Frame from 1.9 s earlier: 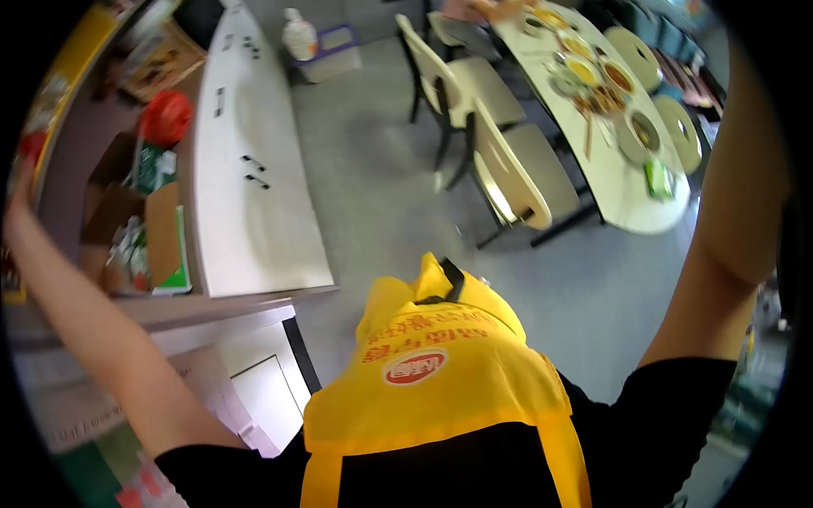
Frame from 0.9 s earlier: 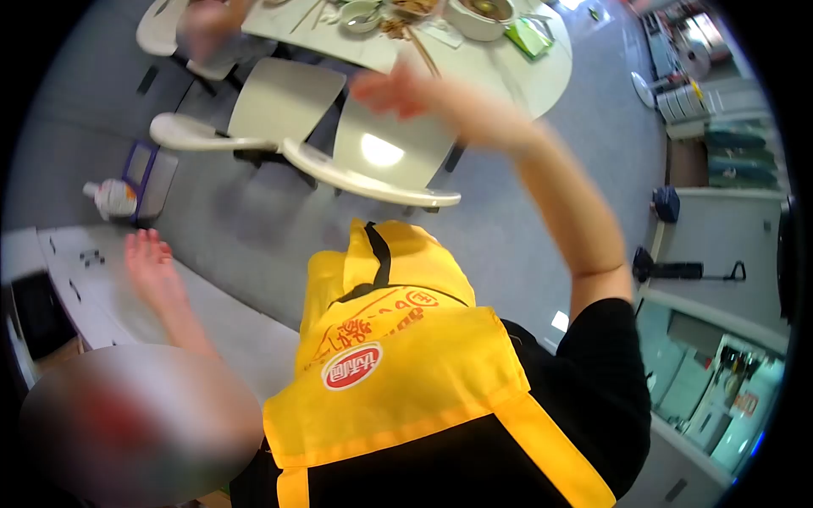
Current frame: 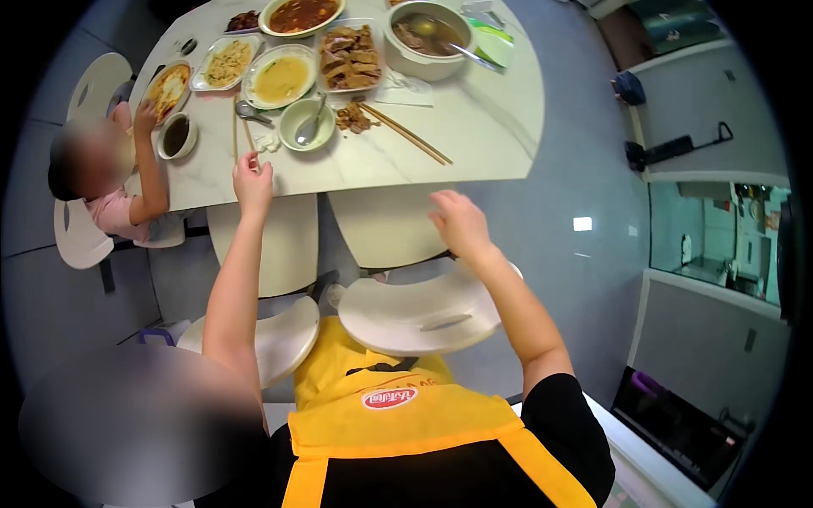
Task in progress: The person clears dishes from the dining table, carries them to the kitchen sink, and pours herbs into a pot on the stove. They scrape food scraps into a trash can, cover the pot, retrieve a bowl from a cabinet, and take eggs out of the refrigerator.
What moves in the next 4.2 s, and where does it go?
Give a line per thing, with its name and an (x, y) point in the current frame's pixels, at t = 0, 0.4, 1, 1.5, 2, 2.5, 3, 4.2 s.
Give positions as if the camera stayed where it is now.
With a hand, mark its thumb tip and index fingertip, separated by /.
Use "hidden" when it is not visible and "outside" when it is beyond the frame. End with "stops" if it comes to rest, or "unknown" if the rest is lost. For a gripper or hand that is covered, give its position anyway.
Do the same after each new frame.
small pale green bowl: (306, 124) (306, 124) (306, 124) (307, 127) (307, 146) (408, 153) (445, 143) (355, 220)
pair of wooden chopsticks: (405, 133) (391, 126) (388, 124) (393, 122) (407, 117) (469, 129) (497, 132) (397, 127)
pair of wooden chopsticks: (243, 131) (237, 119) (218, 126) (216, 139) stops
metal soup spoon: (310, 126) (310, 126) (310, 126) (310, 124) (313, 140) (413, 154) (449, 142) (354, 211)
left hand: (267, 163)/(253, 151) (242, 147)/(237, 135) (208, 154)/(205, 143) (291, 135)/(273, 132) (295, 157)/(289, 144) (386, 154)/(382, 139) (428, 144)/(422, 129) (338, 230)/(335, 209)
right hand: (434, 214)/(435, 199) (418, 148)/(419, 133) (413, 140)/(413, 131) (424, 147)/(421, 136) (434, 136)/(430, 125) (474, 156)/(476, 154) (495, 158)/(496, 157) (420, 134)/(412, 126)

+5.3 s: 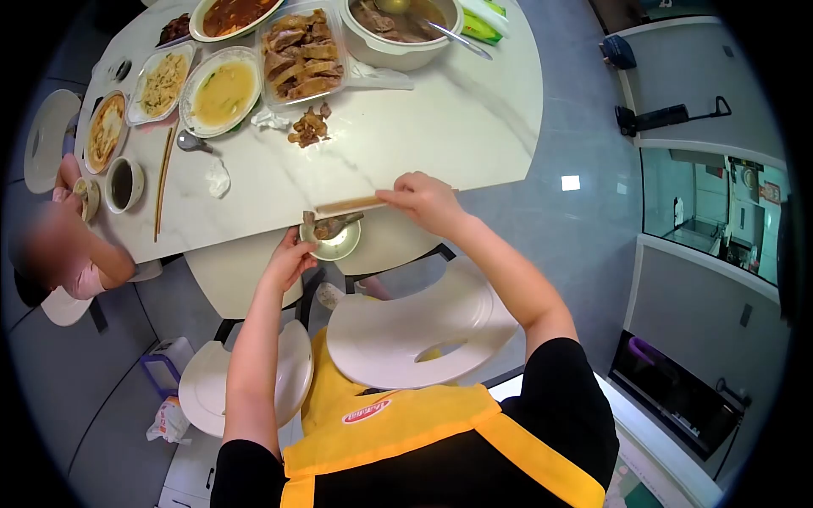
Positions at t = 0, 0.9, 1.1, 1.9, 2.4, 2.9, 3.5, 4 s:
small pale green bowl: (330, 232) (330, 237) (328, 238) (327, 239) (322, 240) (317, 241) (321, 248) (343, 251)
pair of wooden chopsticks: (358, 203) (362, 183) (360, 209) (333, 160) (351, 220) (313, 166) (350, 224) (379, 219)
metal soup spoon: (335, 226) (336, 226) (336, 226) (336, 225) (332, 229) (330, 227) (338, 238) (365, 240)
pile of bone scraps: (309, 127) (308, 188) (311, 208) (298, 183) (304, 234) (311, 233) (317, 247) (334, 251)
left hand: (313, 243)/(310, 225) (309, 246)/(307, 227) (309, 245)/(307, 227) (306, 246)/(303, 227) (301, 247)/(301, 231) (296, 249)/(294, 232) (305, 262)/(303, 235) (269, 228)/(260, 212)
right hand: (398, 197)/(381, 192) (398, 185)/(382, 177) (401, 208)/(381, 201) (370, 157)/(351, 153) (388, 212)/(364, 210) (344, 161)/(325, 158) (363, 241)/(362, 227) (360, 266)/(361, 230)

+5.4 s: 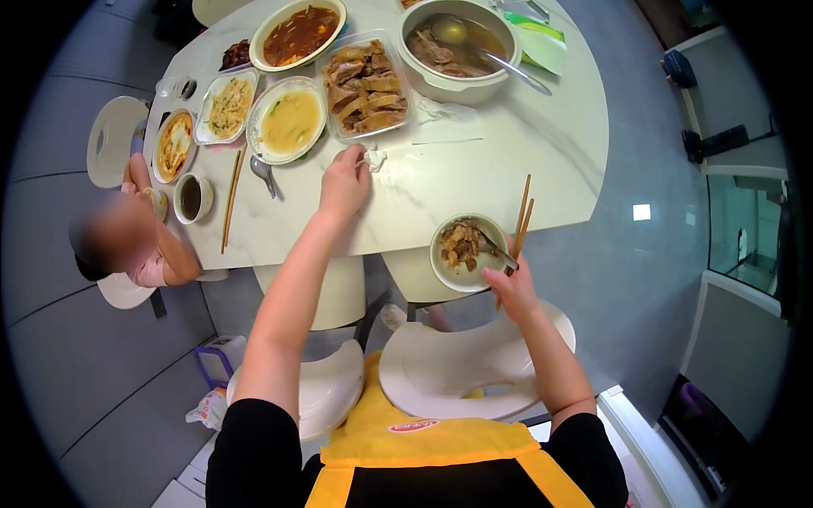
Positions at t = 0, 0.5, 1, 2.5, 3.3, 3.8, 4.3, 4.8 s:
small pale green bowl: (469, 253) (482, 241) (491, 237) (498, 229) (506, 226) (506, 227) (505, 230) (496, 243)
pair of wooden chopsticks: (521, 229) (534, 225) (543, 222) (546, 220) (553, 218) (554, 216) (554, 215) (537, 220)
metal soup spoon: (494, 250) (507, 241) (516, 238) (523, 232) (531, 231) (533, 231) (532, 233) (521, 243)
pile of bone scraps: (461, 245) (471, 235) (482, 229) (490, 223) (499, 220) (501, 220) (501, 222) (491, 236)
crumpled white tissue: (370, 160) (425, 195) (407, 158) (410, 157) (424, 161) (417, 140) (442, 121) (447, 185)
crumpled white tissue: (376, 159) (430, 195) (413, 160) (415, 157) (428, 162) (423, 142) (446, 122) (452, 185)
left hand: (365, 164)/(366, 155) (413, 193)/(422, 185) (399, 156)/(402, 141) (399, 171)/(402, 159) (409, 178)/(419, 154) (419, 148)/(414, 143) (441, 131)/(443, 119) (437, 185)/(447, 179)
right hand: (484, 270)/(491, 234) (495, 265)/(501, 228) (506, 260)/(511, 223) (514, 252)/(517, 219) (522, 249)/(527, 214) (524, 248)/(530, 215) (522, 251)/(528, 216) (513, 258)/(517, 224)

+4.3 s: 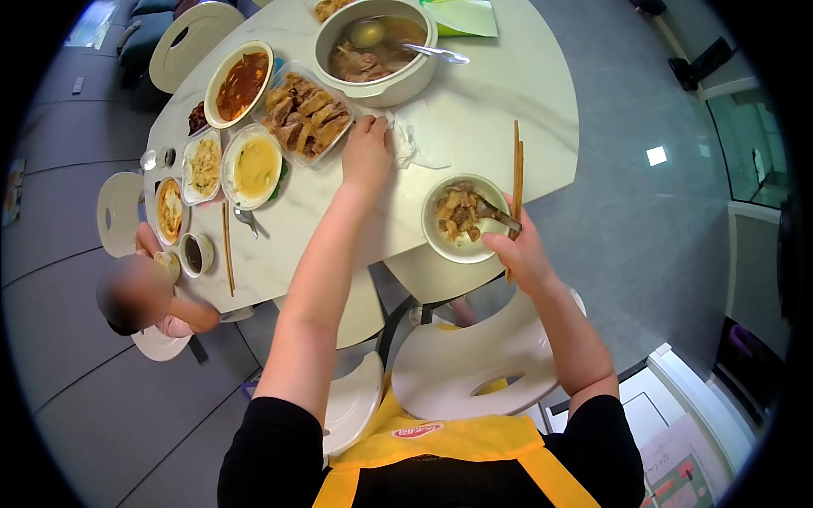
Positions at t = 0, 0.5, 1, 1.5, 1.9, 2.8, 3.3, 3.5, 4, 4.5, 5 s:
small pale green bowl: (465, 218) (464, 233) (440, 294) (455, 276) (440, 269) (430, 271) (432, 270) (432, 269) (432, 268) (434, 260) (437, 257)
pair of wooden chopsticks: (517, 188) (503, 198) (464, 253) (490, 262) (471, 267) (467, 267) (468, 263) (467, 265) (467, 263) (470, 257) (473, 254)
metal soup spoon: (497, 215) (491, 227) (463, 283) (476, 278) (454, 275) (452, 276) (453, 274) (452, 274) (453, 272) (455, 264) (458, 262)
pile of bone scraps: (459, 212) (457, 227) (434, 287) (451, 269) (437, 263) (427, 268) (428, 267) (428, 266) (428, 264) (429, 257) (433, 253)
crumpled white tissue: (385, 123) (405, 186) (306, 190) (403, 186) (427, 239) (372, 264) (345, 250) (345, 252) (384, 244) (363, 206) (386, 177)
crumpled white tissue: (387, 123) (409, 185) (310, 188) (405, 186) (430, 239) (375, 262) (348, 252) (349, 252) (386, 244) (365, 205) (390, 177)
left hand: (385, 134)/(385, 121) (394, 189)/(403, 180) (309, 201)/(309, 187) (393, 194)/(404, 180) (414, 251)/(427, 235) (364, 269)/(366, 256) (331, 244)/(329, 234) (343, 262)/(339, 248) (377, 254)/(376, 248) (361, 217)/(362, 214) (384, 191)/(385, 181)
right hand: (486, 238)/(491, 197) (483, 246)/(485, 207) (459, 305)/(453, 264) (461, 299)/(477, 269) (436, 289)/(455, 267) (436, 293)/(449, 268) (438, 292)/(451, 267) (438, 293)/(451, 268) (437, 291)/(450, 265) (440, 283)/(453, 258) (442, 278)/(455, 254)

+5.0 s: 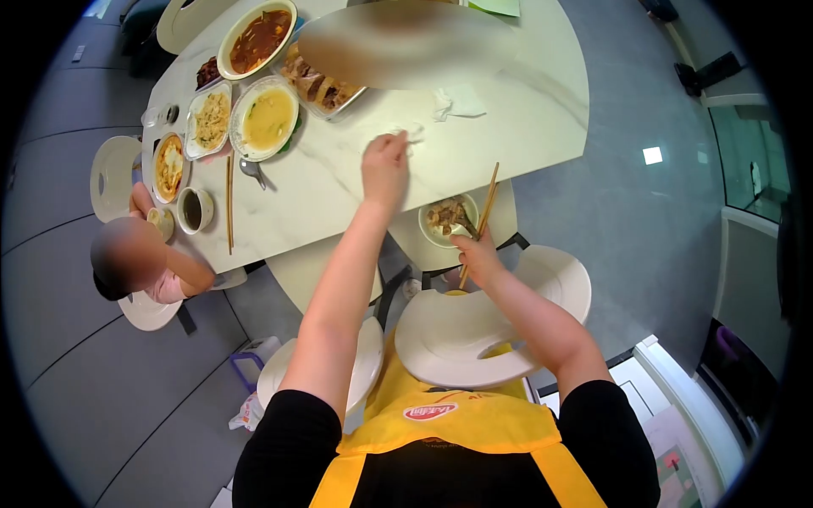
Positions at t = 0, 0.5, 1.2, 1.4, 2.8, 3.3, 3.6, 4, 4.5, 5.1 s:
small pale green bowl: (448, 218) (448, 218) (437, 240) (430, 244) (589, 236) (549, 235) (506, 254) (467, 264) (462, 246) (465, 214)
pair of wooden chopsticks: (484, 218) (483, 217) (473, 234) (465, 240) (620, 239) (587, 239) (550, 256) (517, 260) (510, 241) (510, 202)
metal soup spoon: (469, 225) (469, 224) hidden hidden (612, 257) (576, 255) (538, 272) (504, 280) (499, 264) (506, 230)
pile of bone scraps: (445, 215) (446, 214) (431, 230) (423, 233) (581, 221) (540, 220) (502, 232) (458, 244) (451, 226) (447, 201)
crumpled white tissue: (408, 133) (339, 157) (446, 244) (438, 245) (589, 239) (550, 240) (512, 257) (475, 267) (467, 250) (470, 214)
crumpled white tissue: (412, 133) (340, 156) (449, 244) (441, 245) (592, 239) (554, 238) (515, 255) (478, 264) (470, 249) (472, 212)
left hand: (404, 146)/(406, 136) (335, 165)/(334, 159) (437, 261)/(443, 253) (431, 260)/(432, 254) (483, 190)/(480, 189) (501, 240)/(500, 235) (495, 268)/(498, 255) (455, 284)/(446, 279) (432, 268)/(435, 253) (281, 138)/(281, 133)
right hand: (453, 239)/(466, 218) (454, 238)/(465, 218) (445, 266)/(456, 241) (438, 273)/(445, 243) (592, 255)/(597, 239) (555, 258)/(565, 240) (514, 285)/(523, 252) (478, 294)/(490, 256) (468, 280)/(481, 240) (473, 245)/(482, 211)

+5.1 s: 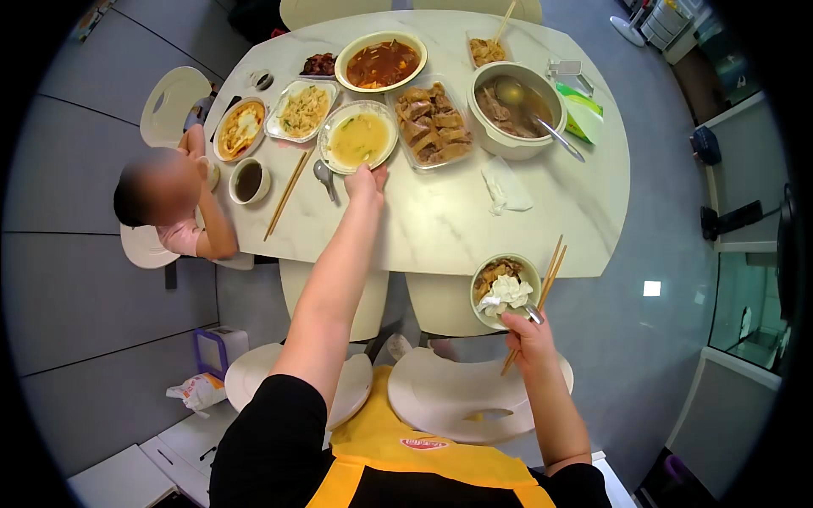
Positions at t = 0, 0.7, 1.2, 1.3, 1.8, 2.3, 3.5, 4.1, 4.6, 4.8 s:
small pale green bowl: (506, 291) (518, 333) (594, 424) (615, 429) (680, 445) (721, 420) hidden hidden hidden hidden
pair of wooden chopsticks: (542, 292) (550, 346) (611, 442) (628, 445) (677, 461) (719, 433) hidden hidden hidden hidden
metal soup spoon: (532, 312) (540, 361) (603, 448) (620, 452) (676, 462) (717, 435) hidden hidden hidden hidden
pile of bone scraps: (495, 276) (509, 315) (596, 409) (618, 416) (685, 435) (725, 413) hidden hidden hidden hidden
crumpled white tissue: (509, 292) (517, 338) (592, 428) (612, 433) (678, 448) (720, 422) hidden hidden hidden hidden
crumpled white tissue: (512, 291) (520, 337) (595, 428) (615, 433) (679, 448) (720, 423) hidden hidden hidden hidden
white dish of yellow steamed egg: (358, 137) (350, 182) (474, 292) (527, 314) (685, 376) (735, 362) hidden hidden hidden hidden
left hand: (366, 162)/(367, 157) (336, 222)/(339, 206) (426, 321)/(434, 305) (478, 338)/(485, 323) (674, 382)/(675, 377) (737, 354)/(735, 352) unknown
right hand: (506, 316)/(517, 293) (512, 364)/(520, 344) (583, 447)/(592, 430) (603, 451)/(612, 434) (671, 459)/(675, 451) (717, 429)/(717, 425) unknown

